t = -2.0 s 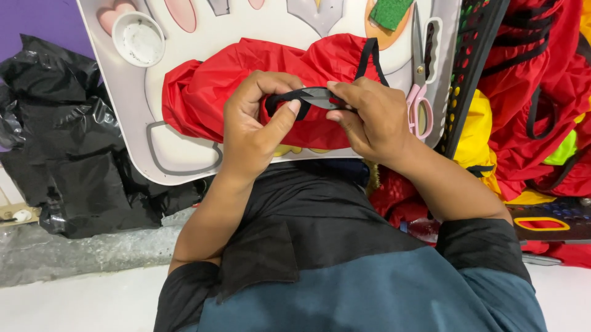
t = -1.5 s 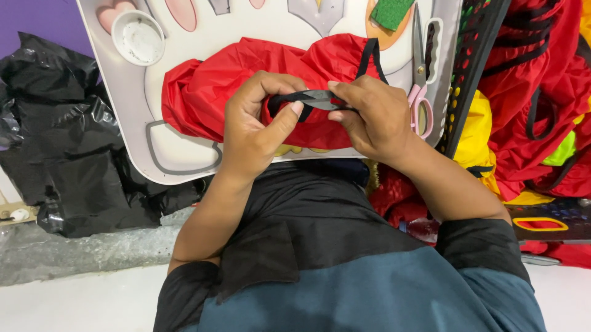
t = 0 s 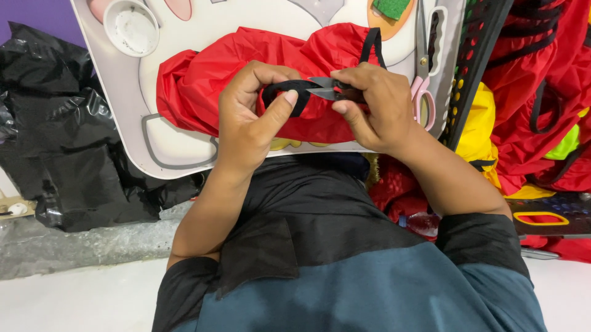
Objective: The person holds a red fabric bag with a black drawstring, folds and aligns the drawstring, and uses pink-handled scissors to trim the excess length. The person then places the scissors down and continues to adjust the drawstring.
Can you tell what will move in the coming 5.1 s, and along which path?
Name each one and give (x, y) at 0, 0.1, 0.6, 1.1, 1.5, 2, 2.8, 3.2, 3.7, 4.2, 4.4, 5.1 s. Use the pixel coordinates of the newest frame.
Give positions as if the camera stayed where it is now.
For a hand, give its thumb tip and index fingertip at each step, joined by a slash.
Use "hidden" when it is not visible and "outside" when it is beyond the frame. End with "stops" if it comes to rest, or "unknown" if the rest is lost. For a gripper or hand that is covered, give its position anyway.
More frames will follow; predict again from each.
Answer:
red fabric bag with black trim: (266, 60) (266, 59) (270, 56) (264, 59) (265, 58) (264, 60) (266, 62) (264, 61) (275, 64) (281, 66) (281, 67) (276, 69)
black thread snips: (335, 89) (333, 92) (331, 94) (337, 86) (335, 93) (334, 95) (330, 94) (344, 84) (359, 92) (359, 88) (354, 84) (356, 79)
left hand: (294, 92)/(290, 89) (297, 93)/(292, 90) (297, 94)/(294, 87) (293, 92)/(288, 86) (290, 90)/(287, 83) (290, 94)/(286, 86) (298, 96)/(295, 90) (293, 91)/(290, 84) (307, 102)/(305, 95) (315, 95)/(314, 100) (305, 89)/(309, 107) (316, 104)/(323, 101)
right hand: (338, 102)/(338, 74) (334, 105)/(336, 77) (330, 102)/(329, 79) (338, 98)/(334, 69) (335, 107)/(333, 77) (334, 110)/(330, 77) (329, 103)/(328, 78) (344, 97)/(339, 70) (327, 109)/(333, 82) (333, 96)/(336, 98) (333, 97)/(334, 98) (336, 89)/(337, 94)

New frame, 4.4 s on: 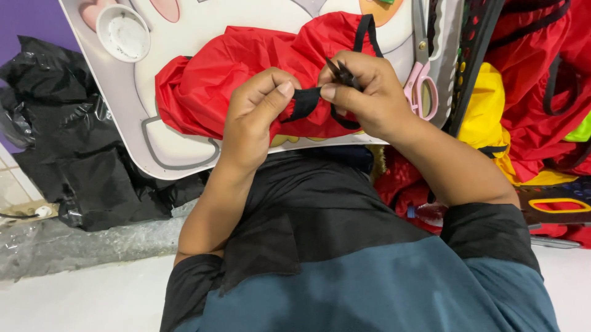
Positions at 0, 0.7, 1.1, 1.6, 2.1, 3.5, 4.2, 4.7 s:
red fabric bag with black trim: (265, 63) (261, 66) (256, 60) (252, 60) (248, 61) (251, 73) (217, 79) (244, 86)
black thread snips: (344, 76) (345, 69) (352, 55) (315, 85) (324, 83) (351, 129) (294, 164) (265, 149)
left hand: (290, 85)/(296, 102) (302, 99)/(310, 96) (289, 91)/(292, 85) (282, 91)/(285, 82) (284, 90)/(288, 80) (292, 98)/(295, 106) (240, 111)/(230, 117) (197, 146)/(195, 133)
right hand: (322, 90)/(323, 92) (324, 82)/(327, 86) (357, 65)/(344, 48) (316, 97)/(317, 69) (322, 96)/(323, 66) (322, 99)/(332, 101) (278, 114)/(281, 118) (222, 135)/(224, 125)

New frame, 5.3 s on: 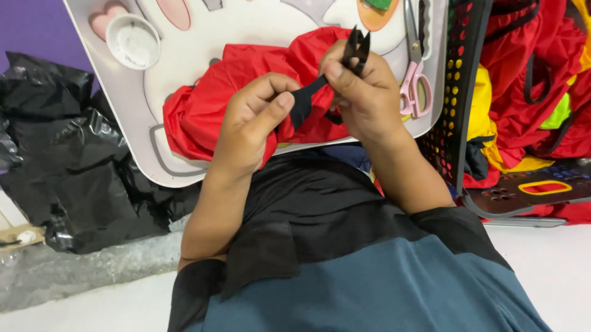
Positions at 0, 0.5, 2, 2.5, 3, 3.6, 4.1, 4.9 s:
red fabric bag with black trim: (263, 72) (255, 76) (265, 79) (267, 75) (268, 72) (267, 82) (273, 82) (272, 79)
black thread snips: (356, 53) (346, 49) (320, 99) (327, 96) (347, 86) (352, 82) (325, 101) (355, 108)
left hand: (289, 96)/(299, 95) (289, 102)/(296, 112) (292, 106)/(300, 94) (292, 99)/(303, 89) (305, 105)/(297, 93) (291, 98)/(303, 89) (306, 105)/(312, 85) (278, 115)/(292, 102)
right hand: (328, 64)/(329, 80) (318, 61)/(321, 77) (323, 108)/(324, 88) (329, 108)/(329, 86) (353, 94)/(346, 75) (349, 94)/(348, 65) (323, 111)/(327, 84) (321, 104)/(330, 103)

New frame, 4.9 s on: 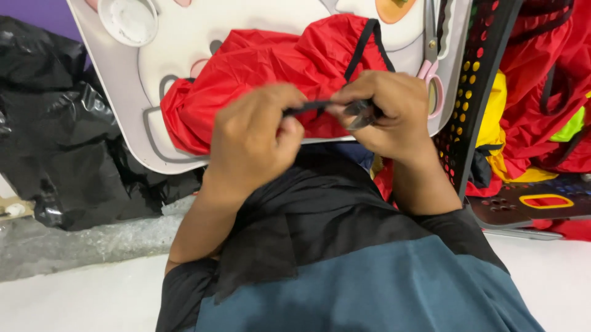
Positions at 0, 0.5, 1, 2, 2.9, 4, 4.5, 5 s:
red fabric bag with black trim: (275, 74) (254, 65) (223, 65) (235, 70) (243, 64) (268, 51) (272, 59) (271, 64)
black thread snips: (361, 113) (352, 104) (346, 82) (339, 94) (381, 161) (342, 96) (323, 150) (384, 134)
left hand: (279, 113)/(295, 101) (169, 95)/(77, 53) (259, 93)/(267, 97) (245, 105)/(240, 124) (191, 119)/(174, 141) (217, 101)/(214, 124) (270, 122)/(260, 141) (221, 109)/(225, 130)
right hand: (325, 106)/(336, 104) (343, 68)/(344, 74) (322, 83)/(325, 87) (312, 105)/(315, 102) (386, 72)/(410, 90) (329, 101)/(308, 98) (298, 113)/(309, 104) (385, 77)/(380, 91)

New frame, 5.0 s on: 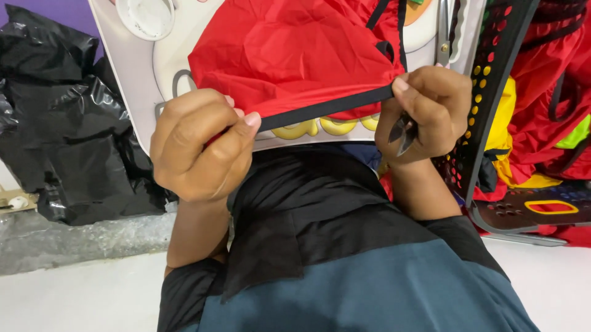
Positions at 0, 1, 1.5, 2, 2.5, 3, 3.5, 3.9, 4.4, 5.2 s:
red fabric bag with black trim: (297, 57) (297, 67) (291, 57) (287, 53) (292, 62) (292, 64) (297, 70) (296, 63) (299, 67) (297, 68)
black thread snips: (404, 131) (432, 83) (386, 95) (356, 134) (381, 135) (402, 96) (421, 98) (406, 99) (353, 150) (389, 141)
left hand: (247, 101)/(250, 122) (236, 80)/(241, 104) (276, 87)/(274, 87) (249, 98)/(254, 110) (228, 107)/(234, 133) (238, 95)/(245, 110) (227, 95)/(233, 116) (271, 105)/(269, 105) (262, 108)/(249, 123) (243, 106)/(241, 115)
right hand: (407, 75)/(402, 88) (384, 70)/(386, 76) (350, 71)/(347, 66) (346, 94)/(355, 88) (378, 101)/(391, 99) (369, 69)/(361, 71) (389, 71)/(384, 72) (381, 75)/(372, 60) (347, 93)/(346, 98) (389, 93)/(385, 92)

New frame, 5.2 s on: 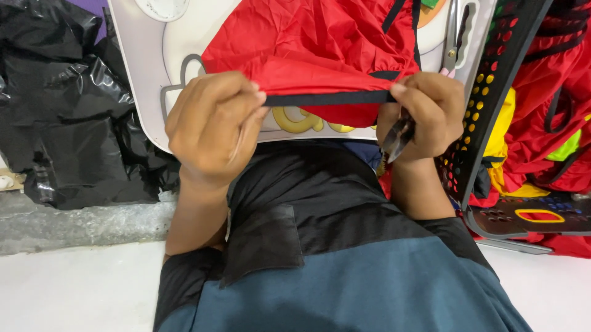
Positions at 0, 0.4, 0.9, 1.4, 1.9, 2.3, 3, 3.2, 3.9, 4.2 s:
red fabric bag with black trim: (316, 55) (318, 54) (317, 51) (291, 51) (300, 51) (302, 58) (299, 53) (299, 57) stops
black thread snips: (399, 136) (452, 80) (433, 83) (384, 110) (360, 142) (394, 136) (413, 103) (442, 89) (446, 87) (446, 87)
left hand: (260, 89)/(257, 98) (257, 71)/(262, 85) (255, 68)/(254, 77) (276, 107)/(267, 95) (305, 110)/(294, 124) (233, 92)/(246, 114) (278, 91)/(283, 86) (263, 94)/(262, 115) (251, 100)/(253, 120) (248, 105)/(251, 118)
right hand: (403, 88)/(399, 87) (405, 65)/(406, 72) (422, 60)/(408, 69) (369, 98)/(351, 93) (352, 93)/(352, 96) (406, 81)/(404, 91) (377, 86)/(373, 82) (397, 76)/(394, 84) (401, 75)/(402, 85) (401, 76)/(400, 84)

